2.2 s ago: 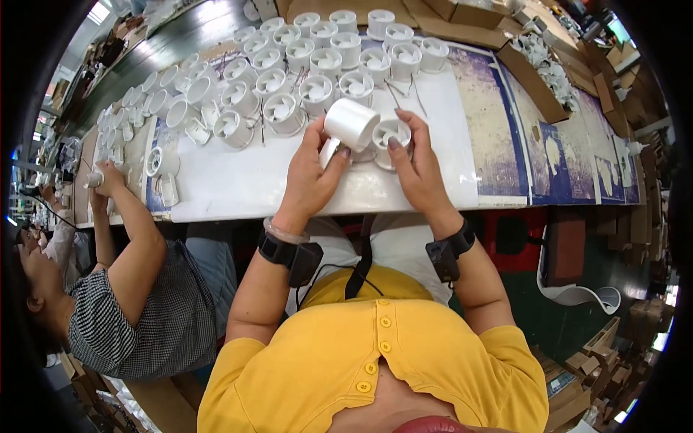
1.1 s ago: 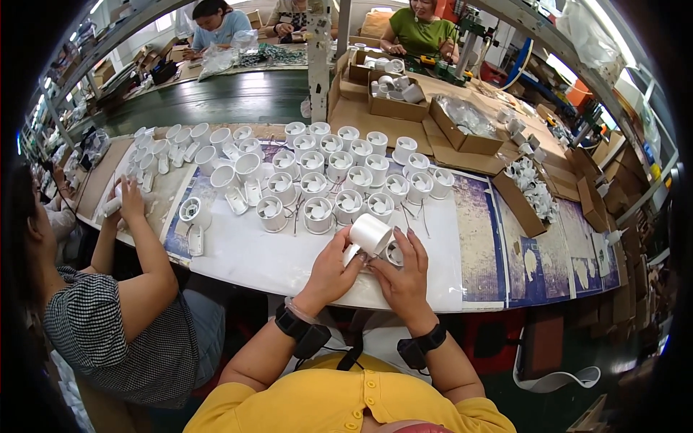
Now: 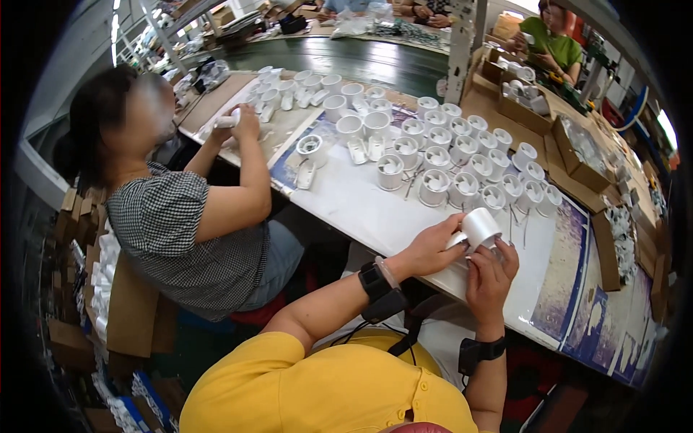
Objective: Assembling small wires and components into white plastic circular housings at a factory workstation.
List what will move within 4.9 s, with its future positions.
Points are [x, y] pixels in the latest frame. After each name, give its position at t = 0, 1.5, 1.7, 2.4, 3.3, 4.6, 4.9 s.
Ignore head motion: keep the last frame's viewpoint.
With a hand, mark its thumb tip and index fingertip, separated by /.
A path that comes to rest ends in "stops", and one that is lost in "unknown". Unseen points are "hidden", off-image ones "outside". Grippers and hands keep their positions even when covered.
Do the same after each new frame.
right hand: [471, 262]/[473, 258] [480, 254]/[484, 250] [487, 251]/[490, 246] [480, 246]/[481, 239] [469, 245]/[470, 239] [484, 252]/[484, 248] [484, 252]/[485, 248]

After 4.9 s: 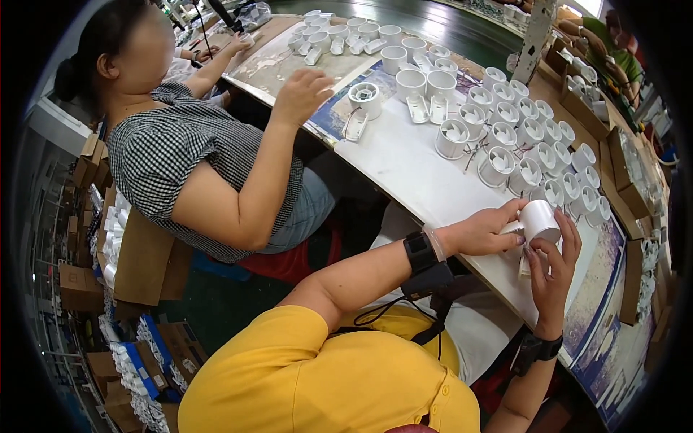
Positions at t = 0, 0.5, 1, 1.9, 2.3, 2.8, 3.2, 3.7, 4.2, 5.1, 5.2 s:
white fan housing with handle: [539, 222] [539, 223] [534, 222] [525, 202] [528, 203] [538, 212] [525, 231] [531, 237] [549, 240] stops
white fan insert with wires: hidden hidden hidden [530, 249] [551, 253] [574, 248] [554, 258] [559, 253] [567, 243] [560, 241] [560, 242]
left hand: [520, 243]/[530, 204] [517, 239]/[529, 204] [513, 237]/[524, 206] [511, 220]/[517, 189] [515, 224]/[520, 194] [523, 233]/[526, 208] [514, 248]/[521, 211] [514, 237]/[515, 213] [527, 249]/[530, 231] [526, 252]/[524, 248] [525, 252]/[524, 248]
right hand: [534, 250]/[537, 246] [531, 251]/[533, 246] [525, 251]/[530, 244] [512, 252]/[544, 226] [538, 249]/[565, 233] [557, 238]/[584, 223] [557, 234]/[558, 241] [542, 254]/[557, 230] [556, 247]/[567, 223] [549, 248]/[557, 221] [549, 250]/[557, 222]

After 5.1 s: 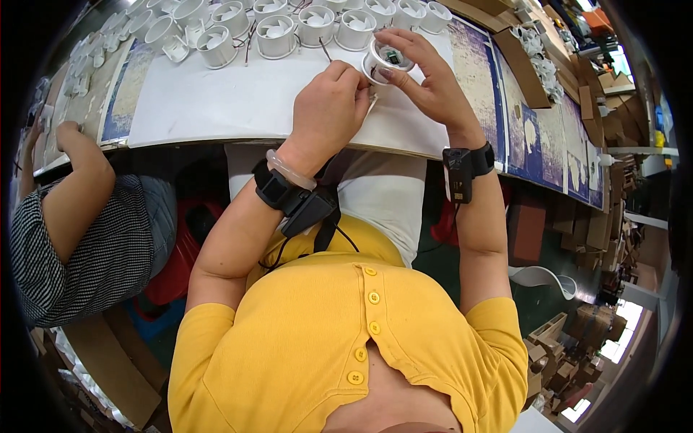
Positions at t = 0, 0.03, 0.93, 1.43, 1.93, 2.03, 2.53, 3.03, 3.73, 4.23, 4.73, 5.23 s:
white fan housing with handle: [380, 68] [380, 68] [377, 79] [383, 80] [368, 85] [364, 85] [357, 93] [339, 79] [342, 84] [352, 89] [342, 92] [336, 88]
white fan insert with wires: [390, 55] [389, 55] [382, 67] [388, 62] hidden hidden hidden [339, 56] [343, 64] [358, 66] [349, 70] [339, 61]
left hand: [364, 91]/[360, 89] [363, 91]/[359, 89] [360, 109]/[358, 98] [365, 82]/[362, 57] [353, 65]/[373, 76] [351, 65]/[373, 77] [343, 61]/[366, 69] [333, 49]/[337, 34] [342, 56]/[341, 50] [367, 119]/[350, 52] [360, 120]/[349, 57] [357, 102]/[351, 58]
right hand: [386, 71]/[378, 41] [387, 73]/[376, 42] [388, 83]/[375, 48] [397, 74]/[385, 44] [382, 63]/[359, 45] [375, 63]/[352, 50] [366, 67]/[341, 59] [365, 89]/[368, 85] [368, 88]/[370, 76] [378, 80]/[373, 61] [393, 68]/[379, 67] [382, 90]/[386, 74]

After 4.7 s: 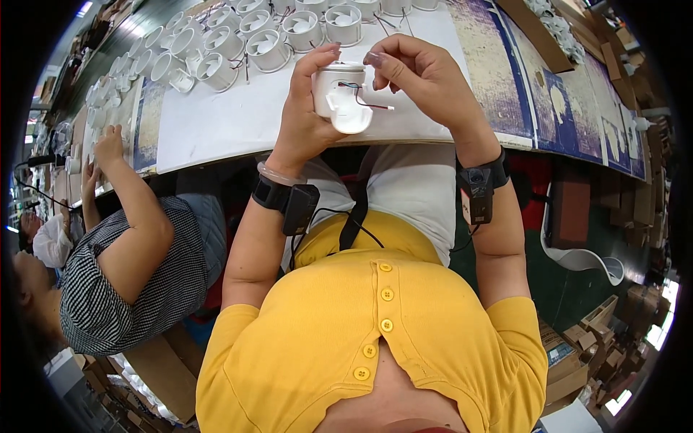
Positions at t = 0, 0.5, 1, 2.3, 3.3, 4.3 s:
white fan housing with handle: [339, 92] [333, 89] [331, 88] [345, 101] [351, 101] [351, 95]
left hand: [366, 116]/[336, 56] [361, 98]/[336, 57] [364, 101]/[327, 59] [372, 116]/[349, 68] [366, 118]/[354, 67] [376, 117]/[339, 64]
right hand: [378, 58]/[368, 59] [376, 82]/[376, 65] [380, 72]/[368, 68] [359, 60]/[367, 69] [356, 64]/[342, 60] [347, 65]/[336, 62]

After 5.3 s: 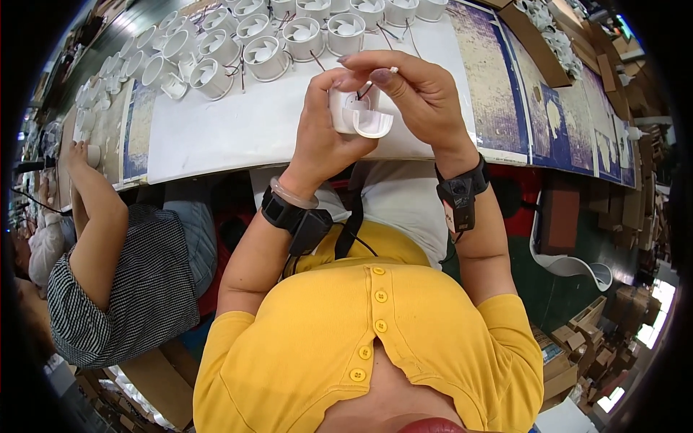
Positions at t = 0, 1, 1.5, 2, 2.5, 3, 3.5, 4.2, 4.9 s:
white fan housing with handle: [352, 108] [352, 106] [353, 104] [335, 100] [343, 92] [370, 90] [377, 92] [345, 94] [359, 96]
left hand: [373, 129]/[347, 76] [374, 126]/[347, 76] [376, 125]/[342, 75] [362, 114]/[321, 72] [368, 105]/[338, 64] [388, 90]/[372, 74] [403, 98]/[369, 73] [308, 72]/[331, 67] [382, 126]/[343, 64]
right hand: [373, 73]/[345, 56] [379, 65]/[360, 56] [353, 84]/[346, 77] [360, 73]/[338, 65] [371, 76]/[355, 66] [393, 74]/[379, 73] [412, 79]/[396, 83] [388, 57]/[355, 63] [393, 60]/[368, 57]

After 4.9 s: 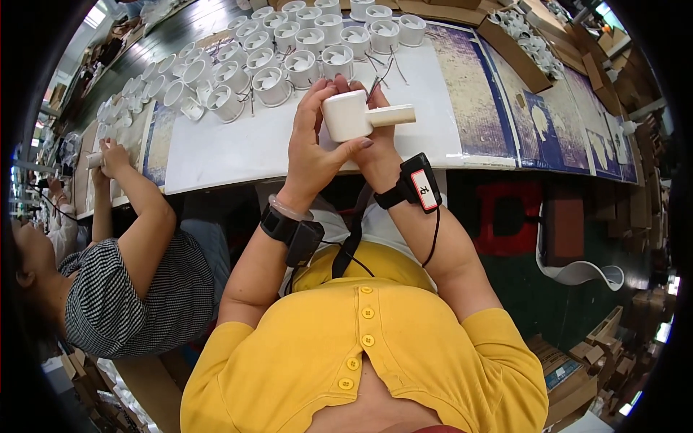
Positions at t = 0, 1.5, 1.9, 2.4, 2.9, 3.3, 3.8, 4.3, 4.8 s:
white fan housing with handle: [349, 116] [339, 107] [328, 108] [294, 124] [169, 132] [160, 123] stops
white fan insert with wires: [225, 104] [225, 104] [225, 104] [225, 104] [225, 104] [225, 104] [246, 106] [249, 112] [249, 112]
white fan housing with handle: [198, 76] [198, 76] [198, 76] [198, 76] [198, 76] [198, 76] [198, 76] [199, 77] [203, 98]
left hand: [369, 140]/[334, 89] [315, 100]/[323, 84] [308, 117]/[298, 100] [291, 139]/[277, 128] [180, 149]/[171, 156] [192, 145]/[176, 139] [259, 113]/[235, 94] [220, 93]/[221, 96] [214, 111]/[200, 115]
right hand: [380, 85]/[356, 83] [340, 94]/[343, 81] [317, 111]/[331, 90] [299, 143]/[296, 96] [402, 98]/[410, 67] [397, 99]/[408, 69] [397, 104]/[411, 74] [396, 104]/[402, 81] unknown

